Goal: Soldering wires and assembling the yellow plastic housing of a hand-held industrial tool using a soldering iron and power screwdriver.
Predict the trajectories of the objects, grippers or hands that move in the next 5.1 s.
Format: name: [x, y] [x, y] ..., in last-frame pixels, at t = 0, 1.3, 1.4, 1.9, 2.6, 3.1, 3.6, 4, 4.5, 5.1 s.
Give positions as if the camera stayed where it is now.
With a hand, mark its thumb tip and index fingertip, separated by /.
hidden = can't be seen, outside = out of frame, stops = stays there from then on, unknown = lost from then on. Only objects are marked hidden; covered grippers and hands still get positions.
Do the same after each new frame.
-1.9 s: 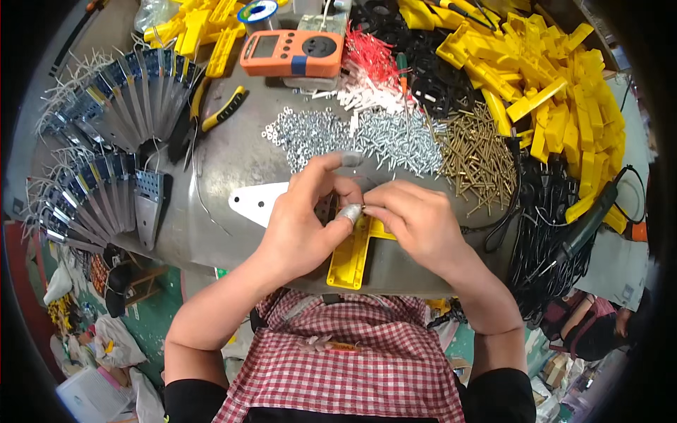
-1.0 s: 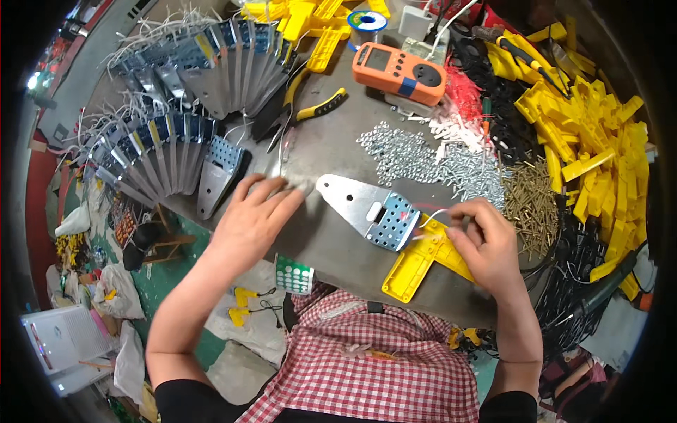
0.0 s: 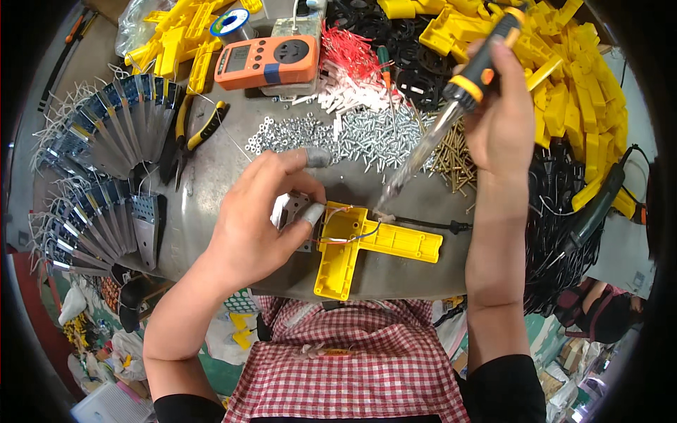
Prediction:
yellow and black soldering iron: [461, 95] [403, 98] [406, 96] [401, 111] [379, 141] [441, 73] outside outside stops
black power cord: [450, 226] [450, 226] [450, 226] [450, 226] [450, 226] [450, 226] [450, 226] [501, 222] [497, 225] [494, 224]
thin silver solder wire: [235, 144] [227, 144] [228, 144] [223, 121] [205, 148] [196, 163] [203, 184] stops
left hand: [297, 211]/[306, 155] [297, 215]/[310, 165] [296, 217]/[308, 168] [309, 236]/[313, 192] [315, 244]/[326, 203] [265, 214]/[262, 187] [299, 268]/[298, 201] [357, 265]/[372, 216] [322, 248]/[323, 217] [319, 244]/[326, 225]
right hand: [501, 50]/[476, 46] [431, 48]/[415, 58] [432, 47]/[416, 58] [414, 54]/[400, 68] [384, 68]/[370, 81] [451, 40]/[439, 51] [401, 3]/outside [396, 236]/[396, 222] [367, 234]/[358, 218] [363, 237]/[360, 220]

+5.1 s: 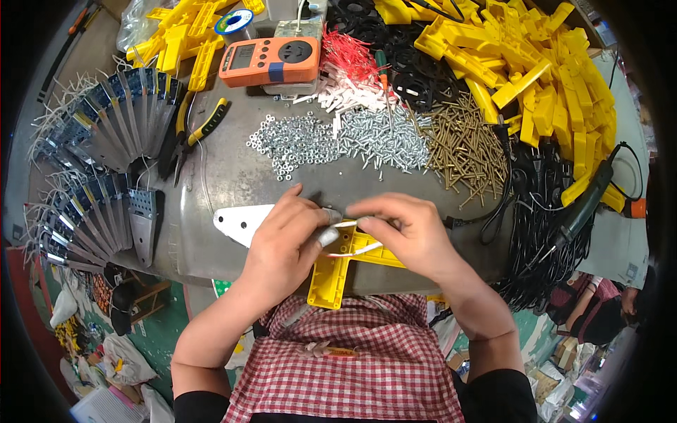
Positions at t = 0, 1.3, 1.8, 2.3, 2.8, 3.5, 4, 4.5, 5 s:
small green and orange screwdriver: [382, 72] [382, 72] [409, 54] [514, 265] [450, 139] [382, 61] stops
left hand: [320, 237]/[328, 218] [317, 259]/[324, 246] [324, 246]/[336, 210] [325, 285]/[342, 258] [334, 287]/[345, 261] [379, 256]/[381, 205] [352, 254]/[379, 210] [340, 267]/[360, 242] [343, 294]/[345, 263]
right hand: [364, 230]/[361, 213] [363, 167]/[367, 151] [401, 66]/[404, 30] [534, 248]/[465, 285] [379, 220]/[349, 254] [457, 114]/[447, 83] [429, 256]/[434, 238] [390, 249]/[390, 236] [370, 249]/[358, 232]

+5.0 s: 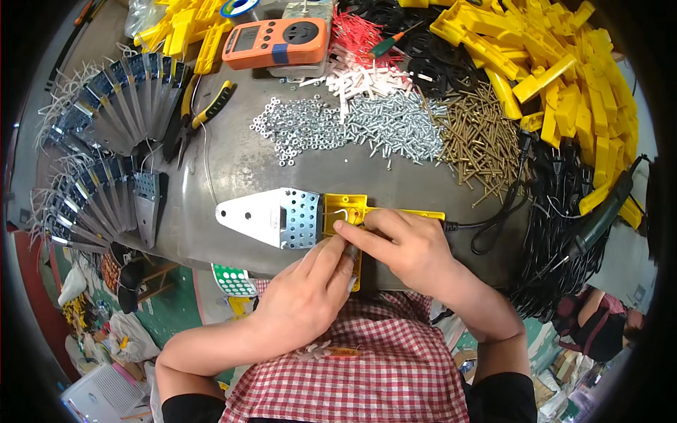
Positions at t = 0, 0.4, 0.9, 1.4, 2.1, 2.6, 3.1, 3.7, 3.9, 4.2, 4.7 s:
tapered metal heating plate with perforated guard: [271, 218] [271, 218] [271, 218] [271, 218] [271, 218] [271, 218] [271, 218] [247, 226] [249, 221] [280, 220] [280, 220]
yellow T-shaped housing cover: hidden hidden hidden [495, 46] [506, 193] [378, 238] [343, 231] [365, 224] [370, 226] [362, 230] [362, 230]
left hand: [341, 287]/[345, 255] [347, 285]/[344, 254] [343, 280]/[346, 244] [333, 295]/[346, 251] [340, 298]/[347, 253] [336, 297]/[345, 263] [332, 232]/[326, 176] [367, 247]/[350, 187] [370, 246]/[356, 191] [374, 163]/[374, 146] [352, 154]/[371, 141]
right hand: [373, 241]/[360, 223] [370, 237]/[352, 207] [454, 358]/[448, 338] [492, 59]/[491, 37] [454, 212]/[456, 159] [399, 250]/[396, 202] [391, 236]/[390, 204] [393, 225]/[403, 201] [401, 183]/[395, 168] [420, 152]/[417, 140] [422, 173]/[419, 163]

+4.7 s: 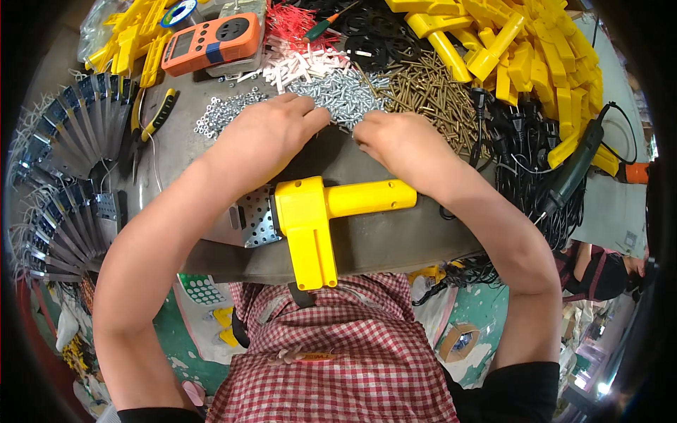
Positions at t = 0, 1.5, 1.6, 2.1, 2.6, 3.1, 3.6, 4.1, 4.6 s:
left hand: [296, 141]/[314, 124] [298, 302]/[310, 286] [314, 300]/[315, 268] [317, 239]/[311, 175] [285, 152]/[294, 143] [375, 185]/[391, 160] [388, 200]/[398, 170] [402, 153]/[426, 138] [319, 172]/[346, 153]
right hand: [372, 149]/[367, 140] [339, 207]/[317, 183] [322, 174]/[296, 142] [331, 138]/[329, 126] [380, 143]/[372, 135] [390, 220]/[391, 204] [435, 170]/[436, 160] [414, 159]/[423, 139] [401, 252]/[397, 237]

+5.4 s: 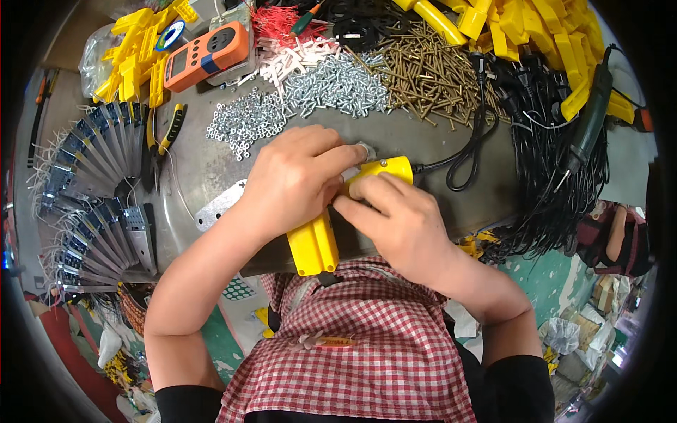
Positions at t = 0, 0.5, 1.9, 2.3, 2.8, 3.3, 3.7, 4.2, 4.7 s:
tapered metal heating plate with perforated guard: [224, 207] [224, 207] [191, 225] [201, 226] [198, 228] [223, 212] [228, 209] stops
yellow T-shaped housing cover: [315, 224] [315, 224] [294, 203] [293, 206] [279, 216] [344, 197] [314, 259] stops
dark green power screwdriver: [590, 116] [590, 116] [590, 116] [590, 116] [590, 116] [590, 116] [603, 107] [562, 131] [527, 153]
left hand: [334, 176]/[357, 152] [338, 183]/[354, 164] [292, 230]/[270, 171] [320, 220]/[293, 156] [313, 218]/[283, 156] [339, 221]/[340, 151] [352, 203]/[360, 159] [376, 209]/[382, 173] [379, 204]/[376, 185]
right hand: [362, 224]/[351, 205] [398, 189]/[382, 157] [358, 210]/[343, 168] [360, 204]/[347, 163] [355, 197]/[337, 154] [364, 203]/[362, 173] [589, 118]/[612, 111] [517, 128]/[529, 55] [428, 232]/[455, 60]

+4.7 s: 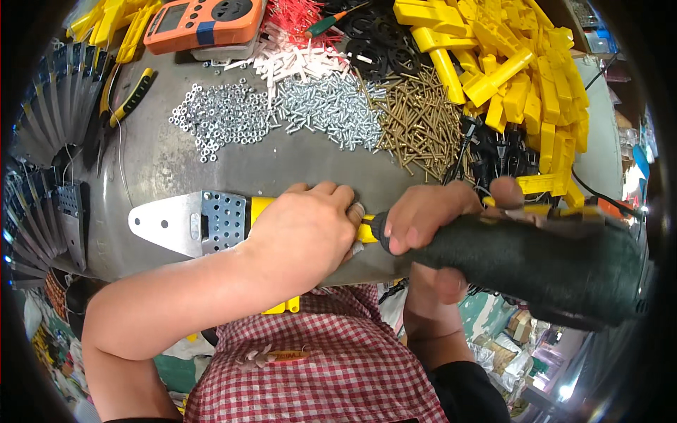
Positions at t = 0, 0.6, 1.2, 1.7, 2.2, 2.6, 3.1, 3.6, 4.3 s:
tapered metal heating plate with perforated guard: [190, 223] [190, 223] [184, 215] [203, 207] [204, 204] [174, 226] [172, 237] [167, 241] [168, 245]
yellow T-shaped housing cover: [262, 211] [262, 211] [349, 228] [310, 258] [324, 248] [319, 206] [317, 205] [304, 207] [300, 249]
dark green power screwdriver: [524, 259] [487, 256] [492, 267] [536, 275] [453, 367] [445, 371] [451, 406] [378, 393] [508, 262]
left hand: [344, 239]/[343, 219] [338, 243]/[346, 216] [324, 242]/[337, 211] [341, 208]/[343, 180] [369, 191]/[345, 166] [308, 236]/[323, 157] [319, 237]/[327, 154] [288, 224]/[322, 177] [278, 257]/[319, 233]
right hand: [428, 299]/[496, 162] [504, 346]/[485, 234] [451, 334]/[500, 196] [476, 275]/[556, 160] [394, 403]/[484, 258] [373, 389]/[429, 291] [348, 391]/[463, 217] [354, 399]/[369, 307] [415, 379]/[505, 100]

